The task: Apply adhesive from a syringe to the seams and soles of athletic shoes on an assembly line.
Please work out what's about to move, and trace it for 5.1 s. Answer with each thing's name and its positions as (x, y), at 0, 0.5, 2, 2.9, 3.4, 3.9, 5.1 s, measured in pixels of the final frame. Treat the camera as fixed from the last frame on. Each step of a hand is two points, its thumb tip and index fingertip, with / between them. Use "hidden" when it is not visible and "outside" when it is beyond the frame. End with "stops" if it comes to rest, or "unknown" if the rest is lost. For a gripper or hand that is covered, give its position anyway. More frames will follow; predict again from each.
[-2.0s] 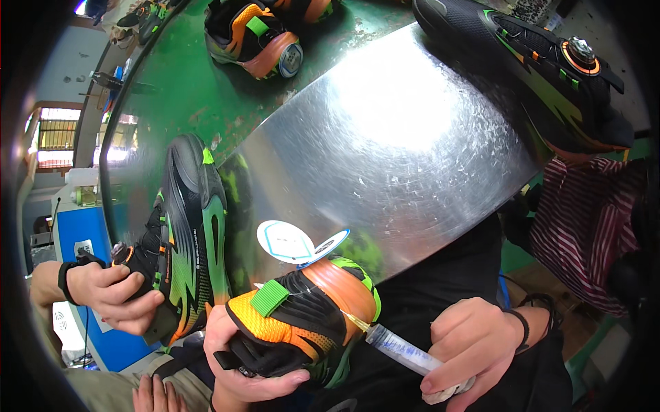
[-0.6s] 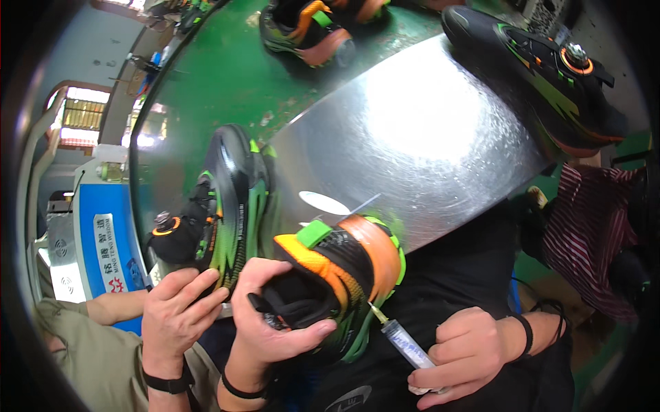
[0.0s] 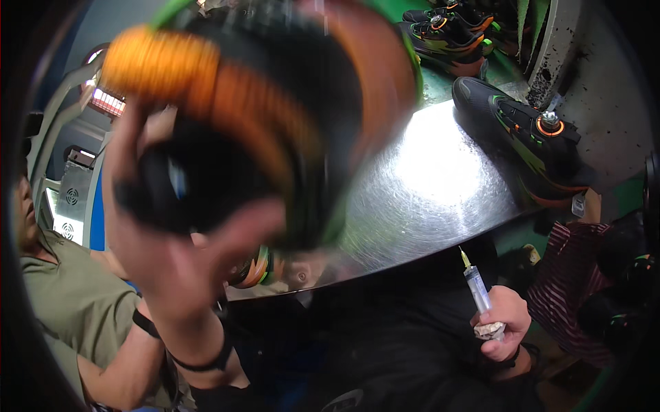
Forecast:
adhesive syringe: (478, 291) (476, 285) (480, 280) (433, 274) (366, 312) (349, 304) (372, 311)
black, green and orange sneaker with round tags: (263, 113) (301, 106) (320, 98) stops
black, green and orange sneaker: (519, 139) (519, 139) (343, 236) (303, 280) (303, 286) (305, 291) (294, 285)
left hand: (256, 194)/(184, 102) (280, 102)/(306, 79) (339, 275)/(353, 253) (304, 325)/(302, 313) (309, 332)/(308, 329) (307, 334)/(307, 336) (294, 334)/(277, 315)
right hand: (473, 351)/(478, 322) (474, 335)/(477, 312) (476, 337)/(479, 306) (436, 333)/(437, 298) (424, 364)/(382, 333) (392, 357)/(362, 324) (416, 369)/(386, 331)

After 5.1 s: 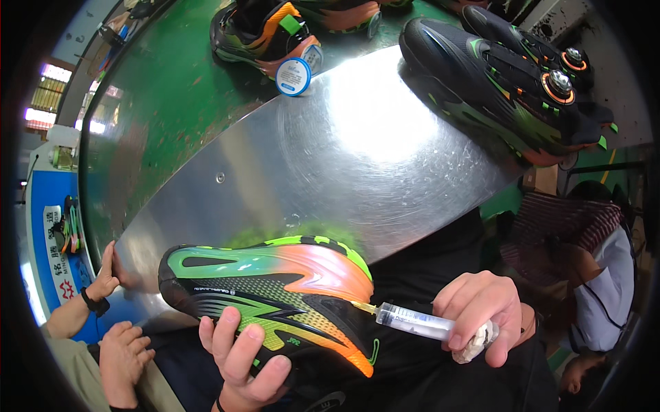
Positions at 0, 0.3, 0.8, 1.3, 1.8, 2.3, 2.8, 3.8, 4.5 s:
adhesive syringe: (416, 322) (411, 313) (381, 284) (362, 280) (353, 282) (349, 291) (340, 304) (423, 256) (421, 253)
black, green and orange sneaker: (273, 297) (280, 293) (254, 278) (241, 275) (238, 268) (235, 266) (232, 265) outside outside
left hand: (299, 364)/(275, 357) (295, 358)/(255, 341) (267, 338)/(196, 279) (259, 335)/(177, 270) (258, 327)/(171, 254) unknown
right hand: (497, 375)/(447, 345) (483, 366)/(442, 336) (433, 347)/(411, 313) (410, 351)/(388, 315) (393, 354)/(375, 319) (386, 361)/(368, 330) (374, 371)/(361, 346) (426, 315)/(430, 287) (423, 306)/(425, 279)

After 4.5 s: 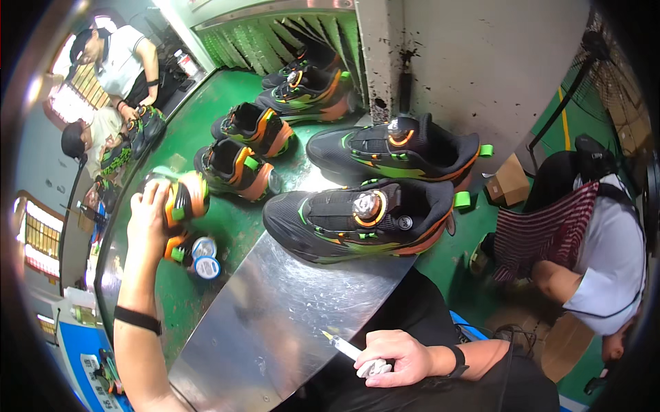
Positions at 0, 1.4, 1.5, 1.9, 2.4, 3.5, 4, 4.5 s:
adhesive syringe: (349, 350) (369, 330) (383, 313) (409, 313) (385, 350) (378, 352) (353, 345) (348, 355)
black, green and orange sneaker: (177, 198) (205, 212) stops
black, green and orange sneaker with round tags: (359, 221) (268, 360) (282, 369) (299, 371) (299, 374) (298, 367) (281, 361) (277, 358)
left hand: (172, 231)/(168, 186) (275, 372)/(247, 352) (294, 404)/(263, 387) (319, 402)/(304, 393) (322, 405)/(306, 397) (303, 397)/(264, 376) (299, 399)/(243, 364) (293, 396)/(231, 360)
right hand: (366, 381)/(357, 366) (375, 376)/(367, 350) (395, 359)/(384, 333) (442, 357)/(423, 330) (447, 365)/(408, 358) (435, 377)/(401, 363) (398, 379)/(372, 361) (390, 392)/(367, 373)

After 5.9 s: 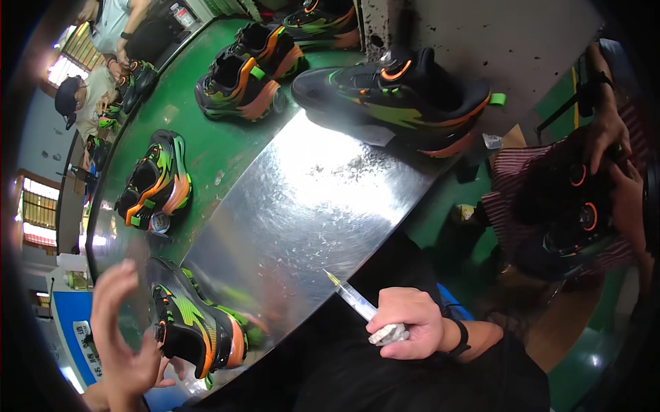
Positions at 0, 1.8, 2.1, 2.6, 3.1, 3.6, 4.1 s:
adhesive syringe: (358, 302) (375, 316) (365, 298) (364, 287) (377, 335) (327, 345) (346, 361)
black, green and orange sneaker: (392, 103) (144, 204) (212, 317) (252, 309) stops
left hand: (153, 333)/(144, 274) (152, 297)/(85, 238) (216, 368)/(207, 362) (241, 351)/(243, 344) (235, 358)/(244, 345) stops
right hand: (377, 352)/(370, 329) (387, 350)/(380, 329) (381, 343)/(377, 322) (374, 345)/(369, 314) (431, 397)/(399, 361) (388, 404)/(349, 369) outside/(365, 389)

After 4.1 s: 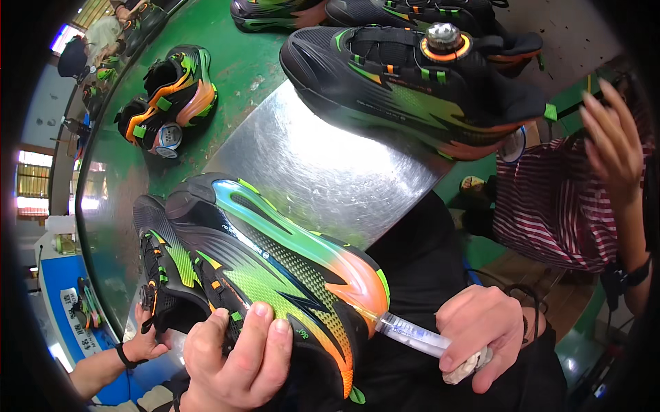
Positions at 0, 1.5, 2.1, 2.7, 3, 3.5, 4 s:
adhesive syringe: (415, 336) (396, 344) (373, 339) (433, 315) (431, 277) (413, 247) (435, 330)
black, green and orange sneaker: (278, 276) (300, 269) (302, 252) (149, 230) (216, 337) (310, 335) (313, 342)
left hand: (259, 340)/(276, 326) (251, 322)/(271, 258) (247, 290)/(247, 212) (168, 336)/(74, 194) (207, 403)/(106, 316) (308, 379)/(278, 351) (320, 389)/(290, 377)
right hand: (477, 399)/(440, 367) (396, 408)/(401, 388) (370, 384)/(376, 371) (401, 374)/(421, 360) (415, 334)/(426, 311) (414, 306)/(411, 270) (498, 376)/(464, 352)

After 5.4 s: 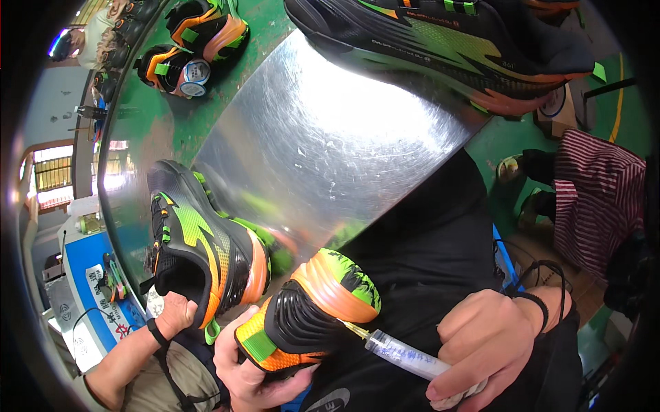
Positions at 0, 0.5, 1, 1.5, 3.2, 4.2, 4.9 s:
adhesive syringe: (407, 357) (405, 355) (426, 283) (381, 280) (409, 193) (417, 162) (406, 165)
black, green and orange sneaker with round tags: (204, 247) (204, 247) (204, 247) (204, 247) (204, 247) (233, 211) (146, 162)
black, green and orange sneaker: (304, 317) (294, 313) (318, 329) (323, 333) hidden (208, 110) (144, 107)
left hand: (309, 368)/(259, 324) (304, 358)/(267, 326) (325, 370)/(263, 331) (335, 376)/(265, 335) (124, 168)/(93, 68) (201, 215)/(203, 113) (127, 135)/(133, 95)
right hand: outside/(436, 397) outside/(429, 390) (434, 394)/(425, 349) (401, 395)/(380, 341) (405, 261)/(402, 225) (421, 229)/(413, 194) (416, 244)/(412, 207)

